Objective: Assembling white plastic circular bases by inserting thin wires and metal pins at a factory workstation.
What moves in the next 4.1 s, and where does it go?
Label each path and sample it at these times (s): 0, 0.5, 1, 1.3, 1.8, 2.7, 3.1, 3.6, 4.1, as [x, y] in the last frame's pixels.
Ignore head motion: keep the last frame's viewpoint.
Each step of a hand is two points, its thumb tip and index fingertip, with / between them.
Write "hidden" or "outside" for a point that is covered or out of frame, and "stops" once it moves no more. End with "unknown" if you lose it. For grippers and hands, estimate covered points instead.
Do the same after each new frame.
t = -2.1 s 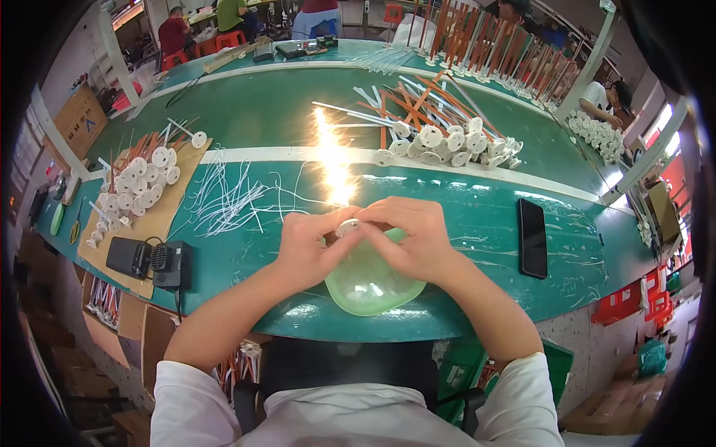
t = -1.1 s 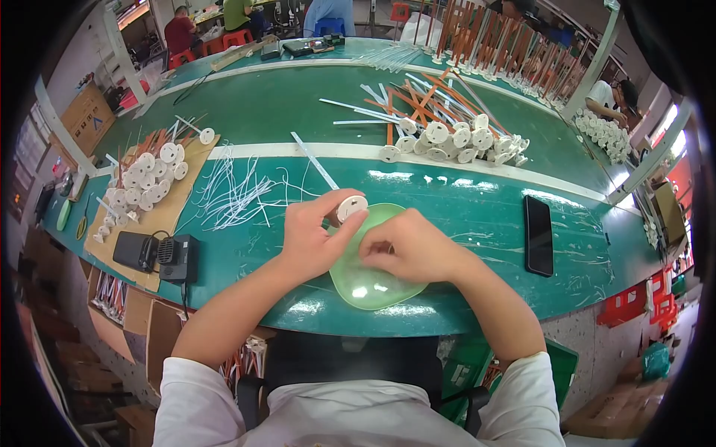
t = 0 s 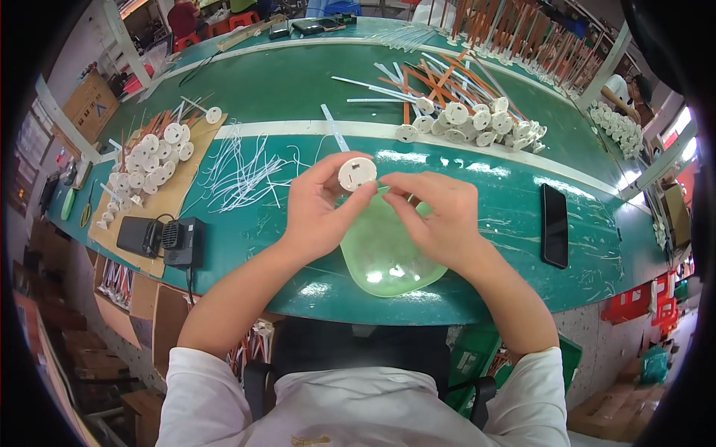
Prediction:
white round base with LED strip: [357, 173] [361, 176] [358, 175] [352, 171] [356, 176] [370, 166] [376, 175] [377, 186] [179, 75]
left hand: [376, 191]/[373, 161] [382, 201]/[376, 159] [378, 195]/[373, 161] [373, 189]/[367, 156] [378, 197]/[372, 160] [370, 189]/[371, 138] [376, 198]/[379, 153] [378, 207]/[384, 172] [177, 76]/[185, 70]
right hand: [393, 197]/[390, 183] [390, 191]/[389, 188] [396, 196]/[391, 184] [403, 191]/[391, 176] [392, 193]/[391, 189] [415, 181]/[415, 180] [405, 192]/[404, 188] [398, 199]/[393, 191] [395, 196]/[395, 180]

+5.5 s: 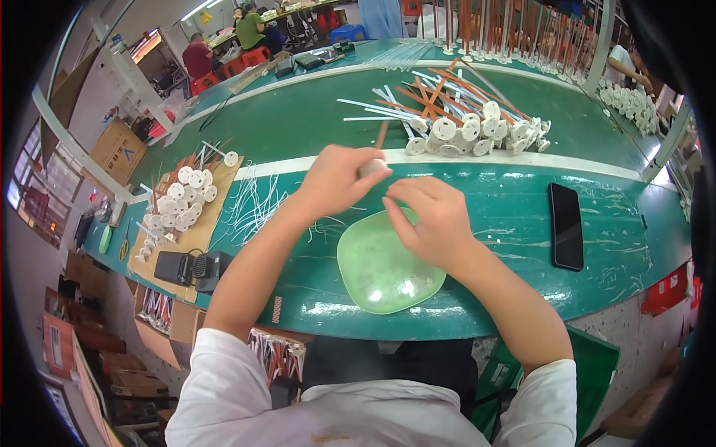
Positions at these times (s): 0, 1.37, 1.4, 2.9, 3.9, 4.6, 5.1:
white round base with LED strip: [374, 167] [363, 211] [361, 209] [354, 205] [358, 198] [362, 212] [365, 203]
left hand: [385, 179]/[382, 165] [368, 218]/[374, 192] [367, 215]/[372, 190] [365, 212]/[368, 192] [362, 219]/[354, 174] [368, 233]/[362, 190] [367, 224]/[367, 186]
right hand: [393, 204]/[395, 196] [382, 217]/[379, 200] [382, 217]/[379, 198] [385, 255]/[383, 248] [379, 220]/[375, 209] [380, 222]/[375, 219] [381, 215]/[378, 209]

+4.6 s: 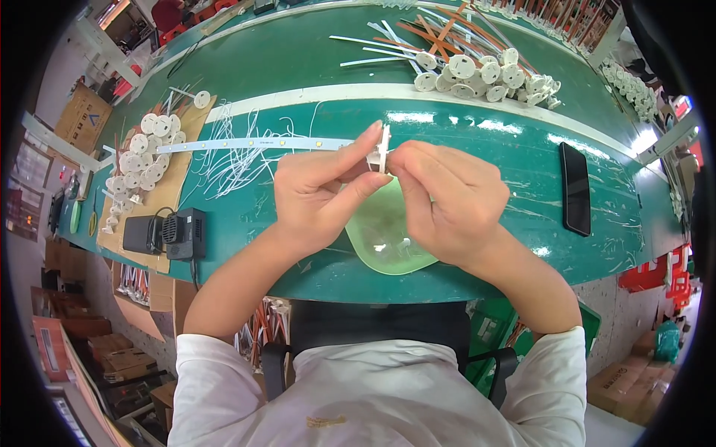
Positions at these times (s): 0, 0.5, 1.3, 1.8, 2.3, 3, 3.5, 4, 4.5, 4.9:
white round base with LED strip: [380, 149] [382, 139] [121, 149] hidden hidden hidden hidden hidden hidden hidden
white round base with LED strip: hidden hidden hidden hidden hidden [406, 139] [408, 164] [404, 154] [360, 115] [380, 134]
left hand: [384, 175]/[382, 122] [380, 164]/[384, 118] [115, 141]/[121, 130] [337, 94]/[342, 87] [344, 101]/[364, 108] [417, 175]/[403, 87] [392, 182]/[421, 129] [396, 167]/[407, 129] [372, 122]/[376, 100] [389, 139]/[393, 122]
right hand: [404, 162]/[402, 158] [404, 153]/[403, 146] [388, 175]/[387, 164] [417, 135]/[420, 125] [436, 57]/[431, 54] [407, 157]/[416, 126] [414, 170]/[408, 153] [414, 158]/[406, 142] [411, 170]/[402, 162] [407, 188]/[397, 180]

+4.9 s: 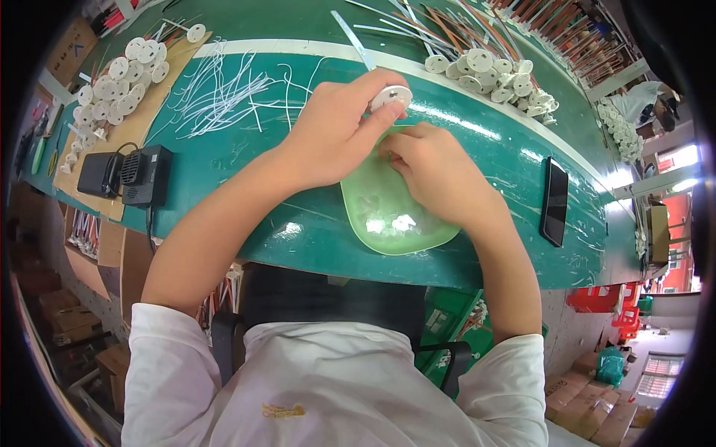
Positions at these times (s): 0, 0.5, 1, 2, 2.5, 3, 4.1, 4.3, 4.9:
white round base with LED strip: [389, 99] [418, 99] [410, 107] [381, 101] [360, 84] [81, 61] hidden hidden hidden
white round base with LED strip: hidden hidden hidden hidden hidden hidden [483, 64] [451, 69] [389, 118]
left hand: [399, 106]/[405, 92] [405, 120]/[429, 76] [401, 134]/[430, 87] [361, 127]/[384, 85] [355, 86]/[373, 76] [92, 45]/[87, 55] [385, 91]/[389, 76] [380, 100]/[388, 67] [393, 141]/[422, 82]
right hand: [399, 162]/[390, 152] [434, 128]/[438, 115] [430, 142]/[430, 126] [408, 136]/[421, 121] [391, 142]/[409, 129] [386, 155]/[389, 147] [484, 73]/[496, 54] [442, 81]/[456, 56] [409, 126]/[411, 103]

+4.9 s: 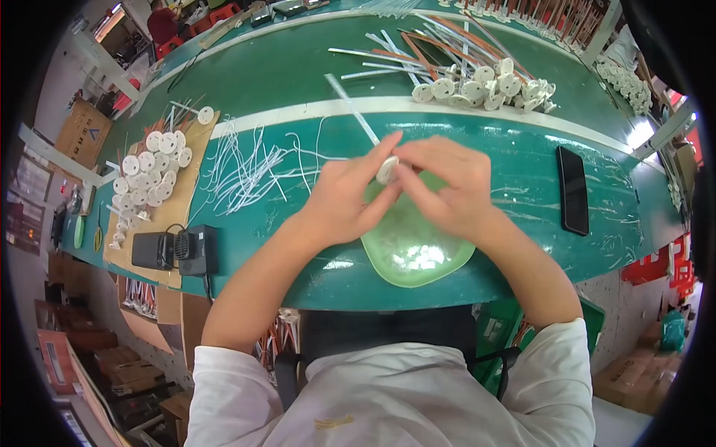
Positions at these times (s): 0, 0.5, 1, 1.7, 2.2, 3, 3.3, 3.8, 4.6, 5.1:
white round base with LED strip: [387, 169] [384, 171] [367, 139] [385, 148] [346, 113] [378, 145] [376, 150] [366, 162] [387, 147] [401, 159]
left hand: [398, 186]/[406, 129] [394, 183]/[402, 139] [382, 148]/[377, 121] [394, 156]/[382, 131] [359, 122]/[356, 100] [389, 154]/[391, 129] [390, 161]/[393, 132] [398, 184]/[395, 146] [399, 181]/[401, 121] [402, 187]/[399, 126]
right hand: [406, 171]/[401, 152] [407, 170]/[398, 157] [412, 349]/[411, 352] [364, 293]/[361, 287] [385, 301]/[389, 293] [398, 222]/[392, 211] [405, 198]/[403, 187] [414, 186]/[419, 169] [430, 167]/[428, 159] [423, 176]/[422, 170]

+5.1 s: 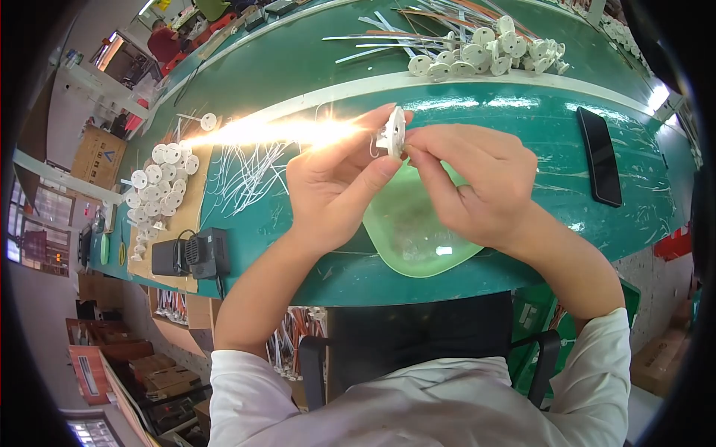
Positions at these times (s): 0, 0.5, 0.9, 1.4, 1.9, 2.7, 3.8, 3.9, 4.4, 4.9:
white round base with LED strip: [393, 132] [384, 127] [383, 127] [385, 133] [384, 132] [144, 178] hidden hidden hidden hidden
white round base with LED strip: hidden hidden hidden hidden hidden hidden [454, 2] outside [432, 138] [415, 138]
left hand: [397, 163]/[385, 96] [384, 153]/[382, 101] [385, 152]/[382, 100] [390, 157]/[385, 102] [384, 155]/[385, 105] [139, 181]/[141, 176] [387, 106]/[385, 106] [387, 110]/[383, 97] [432, 154]/[446, 119] [423, 146]/[429, 115]
right hand: [421, 148]/[416, 141] [426, 151]/[421, 142] [422, 148]/[417, 138] [426, 144]/[420, 137] [404, 154]/[398, 143] [418, 131]/[419, 119] [466, 19]/[467, 15] [467, 3]/[471, 0] [457, 80]/[453, 82] [430, 135]/[430, 118]

